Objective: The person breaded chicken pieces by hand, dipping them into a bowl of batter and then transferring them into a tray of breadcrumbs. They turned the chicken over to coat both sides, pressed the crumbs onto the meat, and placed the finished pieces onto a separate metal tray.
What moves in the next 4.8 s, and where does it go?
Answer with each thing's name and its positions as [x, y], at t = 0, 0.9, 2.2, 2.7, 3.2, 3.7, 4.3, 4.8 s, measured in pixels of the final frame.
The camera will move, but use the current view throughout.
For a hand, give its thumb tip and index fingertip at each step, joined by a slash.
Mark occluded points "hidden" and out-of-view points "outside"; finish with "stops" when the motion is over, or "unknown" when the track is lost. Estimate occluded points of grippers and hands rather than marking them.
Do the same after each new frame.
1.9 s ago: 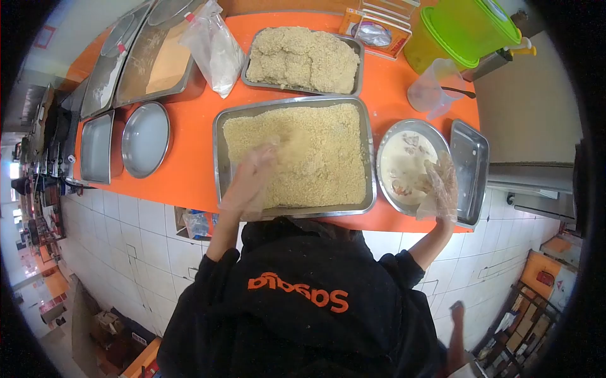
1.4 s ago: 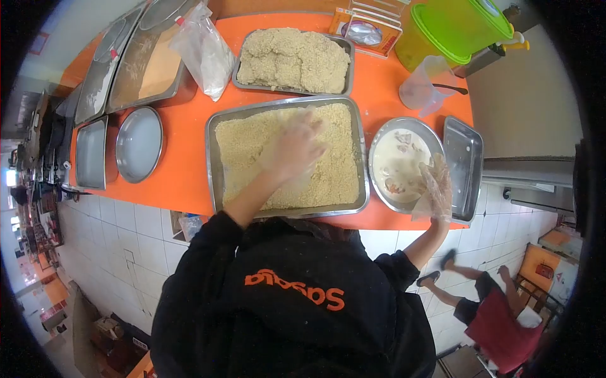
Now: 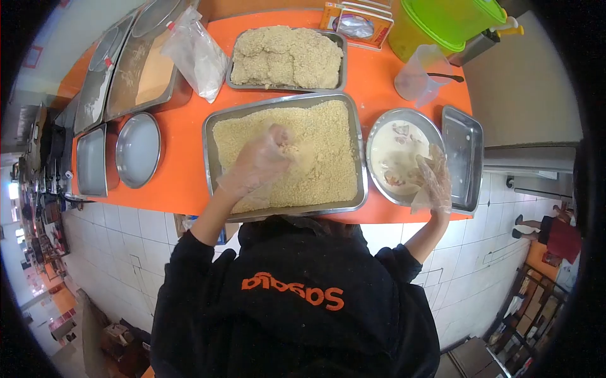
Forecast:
chicken piece: [292, 154] [304, 34] hidden hidden hidden hidden hidden hidden
chicken piece: hidden hidden [411, 160] [428, 163] [420, 143] [433, 160] [433, 158] [428, 155]
left hand: [290, 160]/[286, 140] [307, 24]/[309, 19] [264, 141]/[269, 131] [263, 146]/[267, 133] [260, 150]/[265, 137] [262, 152]/[265, 140] [265, 152]/[270, 142] [260, 158]/[264, 147]
right hand: [423, 164]/[432, 148] [426, 170]/[435, 154] [424, 172]/[427, 164] [443, 152]/[438, 144] [422, 148]/[425, 137] [427, 159]/[431, 153] [425, 163]/[435, 138] [421, 158]/[427, 150]

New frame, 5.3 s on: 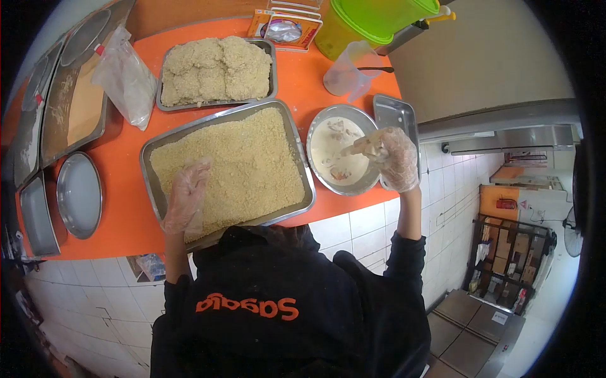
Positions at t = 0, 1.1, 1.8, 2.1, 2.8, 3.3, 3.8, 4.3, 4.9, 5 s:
chicken piece: [365, 146] [228, 164] [228, 164] hidden hidden hidden hidden [236, 159] [232, 180] [232, 180]
left hand: [204, 176]/[207, 165] [171, 217]/[172, 202] [262, 205]/[266, 187] [274, 180]/[275, 168] [232, 158]/[234, 134] [221, 153]/[215, 131] [256, 161]/[244, 131] [240, 160]/[232, 134] [205, 189]/[197, 168] [197, 176]/[192, 155]
right hand: [371, 149]/[377, 145] [257, 152]/[266, 129] [373, 146]/[377, 136] [373, 143]/[376, 133] [374, 142]/[378, 131] [375, 143]/[378, 130] [373, 144]/[378, 131] [375, 149]/[379, 135] [370, 144]/[373, 128] [369, 143]/[373, 127]

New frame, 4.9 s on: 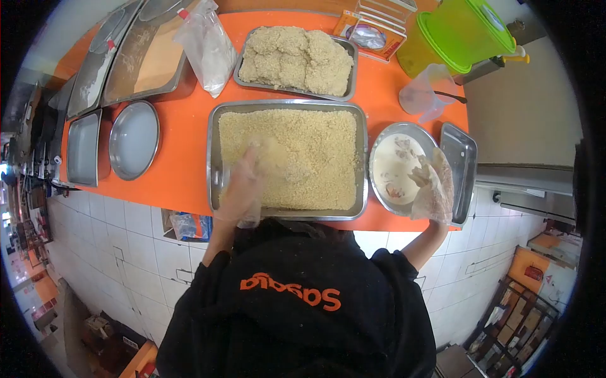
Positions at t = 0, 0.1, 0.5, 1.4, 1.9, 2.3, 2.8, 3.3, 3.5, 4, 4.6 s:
chicken piece: [292, 165] [292, 165] hidden hidden [286, 164] [289, 160] [300, 56] [290, 49] stops
chicken piece: hidden hidden hidden hidden hidden hidden hidden hidden hidden [392, 180] [413, 153]
left hand: [262, 168]/[260, 146] [259, 153]/[259, 132] [319, 161]/[310, 135] [306, 158]/[300, 133] [278, 158]/[264, 154] [288, 155]/[274, 130] [293, 65]/[294, 23] [297, 13]/outside [301, 32]/[302, 19] [285, 123]/[291, 103] [265, 140]/[270, 123]

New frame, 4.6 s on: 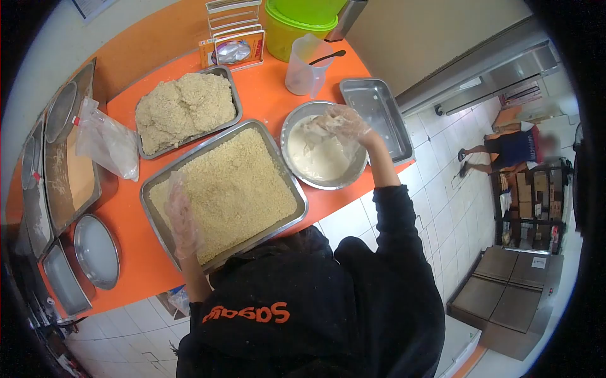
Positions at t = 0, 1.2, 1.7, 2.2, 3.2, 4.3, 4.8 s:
chicken piece: [319, 130] [313, 143] [331, 123] [328, 131] [329, 130] [212, 198] [212, 198]
left hand: [186, 199]/[183, 182] [195, 207]/[192, 188] [188, 212]/[183, 195] [192, 208]/[187, 189] [188, 212]/[180, 196] [235, 241]/[235, 227] [264, 226]/[256, 198]
right hand: [324, 126]/[326, 124] [307, 139]/[312, 130] [344, 114]/[341, 109] [352, 112]/[345, 112] [325, 126]/[326, 122] [312, 151]/[324, 113] [340, 145]/[353, 119]

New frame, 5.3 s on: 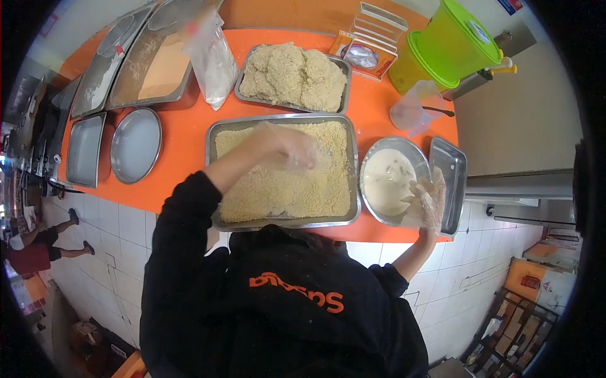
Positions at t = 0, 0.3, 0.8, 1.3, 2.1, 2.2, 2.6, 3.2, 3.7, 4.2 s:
left hand: [311, 166]/[312, 164] [313, 174]/[321, 157] [275, 151]/[273, 131] [305, 160]/[298, 130] [304, 169]/[308, 140] [301, 168]/[299, 135] [254, 196]/[250, 181] [293, 169]/[296, 147] [330, 168]/[326, 165] [303, 169]/[302, 146]

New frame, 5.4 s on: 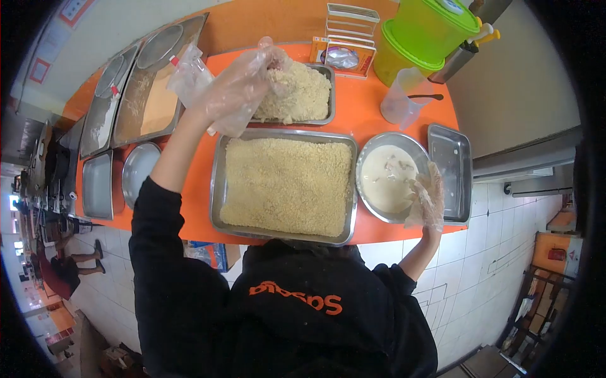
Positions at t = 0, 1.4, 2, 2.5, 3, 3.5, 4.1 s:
chicken piece: hidden [405, 167] [400, 172] [403, 179] [322, 185] [291, 170] [291, 170]
left hand: [283, 87]/[283, 70] [284, 122]/[284, 100] [256, 173]/[259, 156] [257, 185]/[260, 174] [234, 190]/[236, 179] [258, 236]/[262, 231] [319, 215]/[328, 195]
right hand: [416, 185]/[431, 166] [404, 168]/[406, 167] [415, 175]/[416, 167] [411, 175]/[409, 170] [330, 186]/[327, 163] [383, 181]/[395, 154] [414, 198]/[430, 174]

